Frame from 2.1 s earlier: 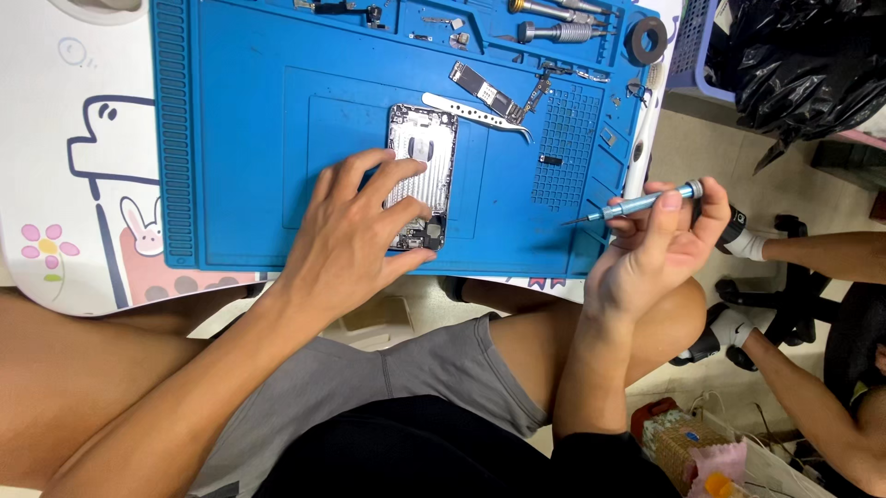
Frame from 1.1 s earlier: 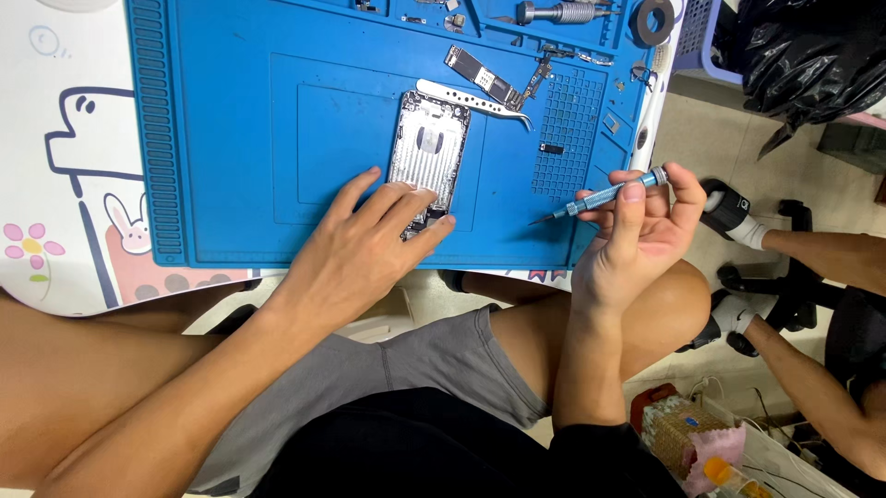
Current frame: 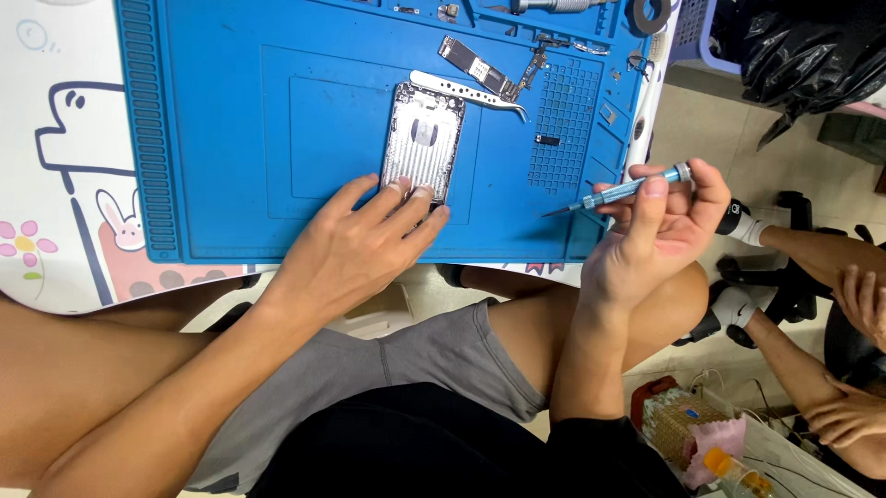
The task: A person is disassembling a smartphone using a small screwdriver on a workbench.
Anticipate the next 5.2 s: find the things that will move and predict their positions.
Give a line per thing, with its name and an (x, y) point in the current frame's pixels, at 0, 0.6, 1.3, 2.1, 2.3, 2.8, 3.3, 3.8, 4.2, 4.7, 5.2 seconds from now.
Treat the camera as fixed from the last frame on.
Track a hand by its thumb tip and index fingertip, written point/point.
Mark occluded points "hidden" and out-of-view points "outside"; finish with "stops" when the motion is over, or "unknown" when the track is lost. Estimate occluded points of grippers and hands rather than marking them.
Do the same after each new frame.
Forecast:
light blue precision screwdriver: (619, 192) (648, 181) (592, 166) (622, 157) (623, 155) (617, 152) (669, 167) (583, 154) (586, 160) (433, 242) (423, 236)
small black rectangular phone component: (547, 140) (547, 140) (547, 140) (547, 140) (547, 140) (547, 140) (547, 140) (544, 138) (545, 137) (392, 222) (381, 221)
left hand: (407, 216)/(437, 208) (426, 233)/(434, 209) (420, 248)/(415, 219) (410, 199)/(422, 200) (411, 196)/(422, 199) (409, 194)/(424, 199) (399, 225)/(391, 201) (391, 239)/(376, 231) (383, 250)/(373, 209) (370, 244)/(366, 204) (375, 238)/(363, 212)
right hand: (658, 183)/(691, 169) (682, 176)/(726, 162) (581, 173)/(623, 140) (627, 158)/(692, 140) (630, 156)/(694, 138) (624, 152)/(686, 135) (681, 166)/(729, 142) (562, 146)/(559, 134) (569, 150)/(557, 140) (413, 225)/(408, 225) (405, 221)/(399, 223)

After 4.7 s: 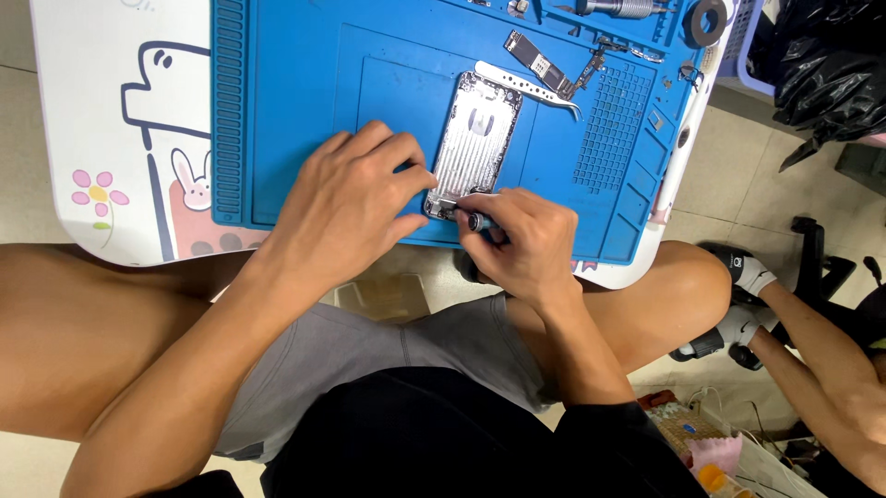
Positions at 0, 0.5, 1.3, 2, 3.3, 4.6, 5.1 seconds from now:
light blue precision screwdriver: (485, 225) (474, 219) (490, 214) (475, 236) (460, 249) (612, 203) (601, 215)
left hand: (421, 223)/(423, 183) (426, 217)/(420, 191) (433, 216)/(417, 208) (416, 181)/(402, 221) (417, 199)/(413, 220) (416, 189)/(410, 221) (421, 192)/(423, 213)
right hand: (467, 207)/(462, 207) (458, 203)/(453, 205) (475, 203)/(462, 199) (457, 222)/(458, 213) (477, 216)/(451, 208) (620, 212)/(599, 188) (595, 222)/(635, 217)

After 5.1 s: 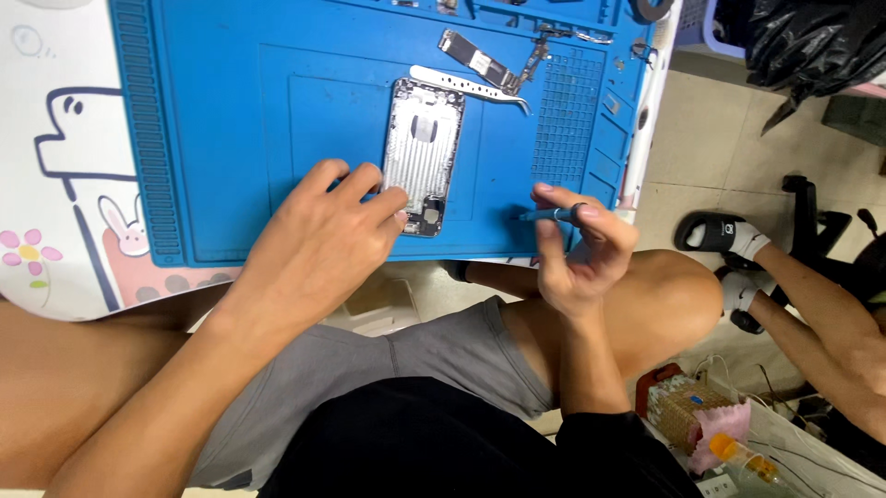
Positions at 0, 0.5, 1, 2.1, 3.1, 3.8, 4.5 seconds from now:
light blue precision screwdriver: (551, 214) (642, 162) (615, 161) (604, 160) (614, 154) (597, 149) (603, 158)
right hand: (547, 222)/(583, 214) (635, 164)/(712, 159) (607, 161)/(676, 147) (595, 161)/(661, 150) (607, 153)/(673, 145) (588, 149)/(655, 139) (599, 157)/(672, 143)

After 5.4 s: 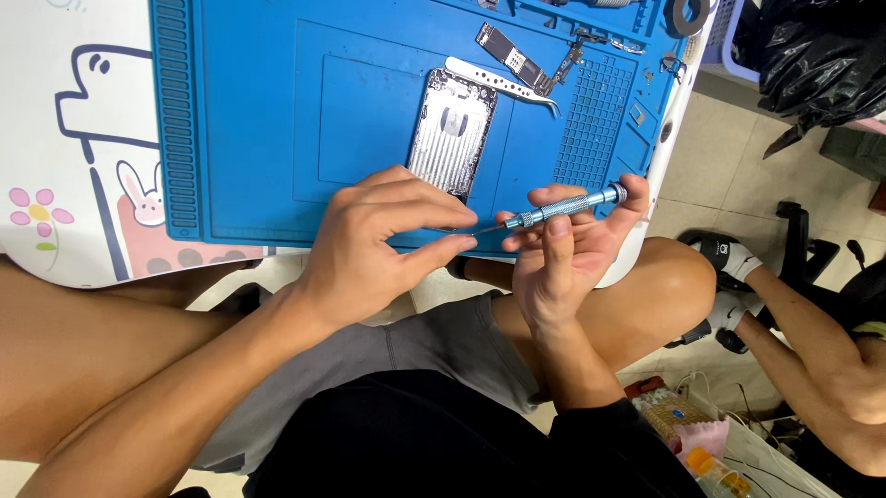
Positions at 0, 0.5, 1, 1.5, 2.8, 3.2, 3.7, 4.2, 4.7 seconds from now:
light blue precision screwdriver: (551, 210) (552, 210) (554, 213) (560, 226) (570, 223) (527, 204) (497, 205) (491, 201) (480, 203)
left hand: (481, 244)/(475, 224) (482, 240)/(476, 237) (475, 231)/(475, 228) (480, 231)/(470, 231) (484, 234)/(475, 197) (425, 213)/(412, 211) (395, 200)/(387, 230) (419, 203)/(411, 203) (425, 205)/(415, 199)
right hand: (558, 216)/(615, 182) (552, 216)/(613, 181) (555, 219)/(618, 190) (559, 233)/(630, 209) (572, 230)/(650, 206) (523, 211)/(594, 185) (488, 213)/(550, 188) (484, 209)/(543, 185) (472, 206)/(525, 188)

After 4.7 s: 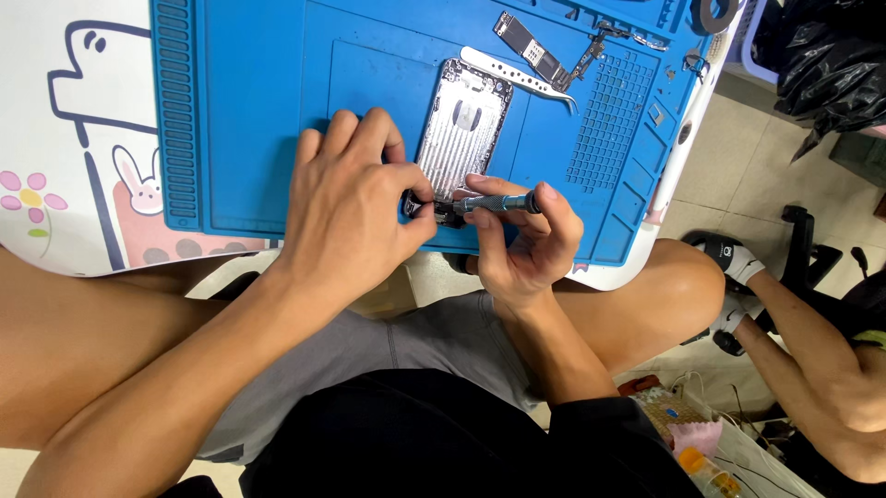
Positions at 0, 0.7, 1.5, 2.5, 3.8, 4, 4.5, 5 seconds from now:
light blue precision screwdriver: (493, 203) (482, 205) (459, 218) (459, 226) (456, 226) (457, 226) (466, 219) (461, 220)
right hand: (484, 206)/(543, 191) (480, 210)/(525, 200) (451, 221)/(484, 229) (465, 233)/(486, 238) (468, 239)/(483, 233) (462, 225)/(484, 236) (469, 218)/(501, 227) (461, 219)/(493, 229)

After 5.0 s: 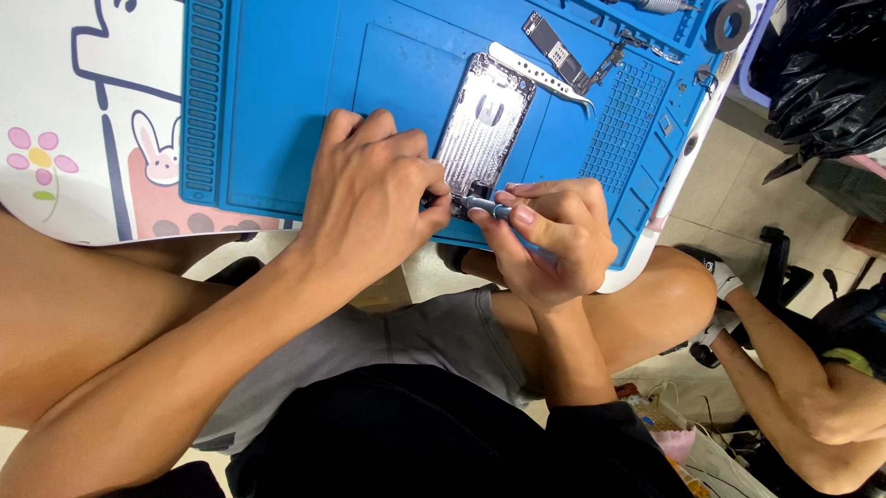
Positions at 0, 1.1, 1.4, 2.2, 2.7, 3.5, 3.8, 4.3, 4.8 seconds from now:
light blue precision screwdriver: (485, 206) (477, 210) (491, 210) (483, 211) (491, 214) (490, 220) (475, 220) (467, 223) (470, 225)
left hand: (444, 188)/(439, 192) (446, 191)/(437, 189) (430, 222)/(435, 186) (437, 218)/(434, 186) (431, 216)/(430, 184) (427, 225)/(427, 179) (427, 212)/(420, 185) (427, 210)/(414, 182) (421, 209)/(430, 180)
right hand: (482, 207)/(519, 216) (470, 208)/(507, 227) (479, 207)/(522, 226) (485, 217)/(512, 232) (484, 211)/(522, 232) (445, 225)/(463, 195) (443, 206)/(452, 198) (446, 204)/(446, 190) (451, 208)/(447, 191)

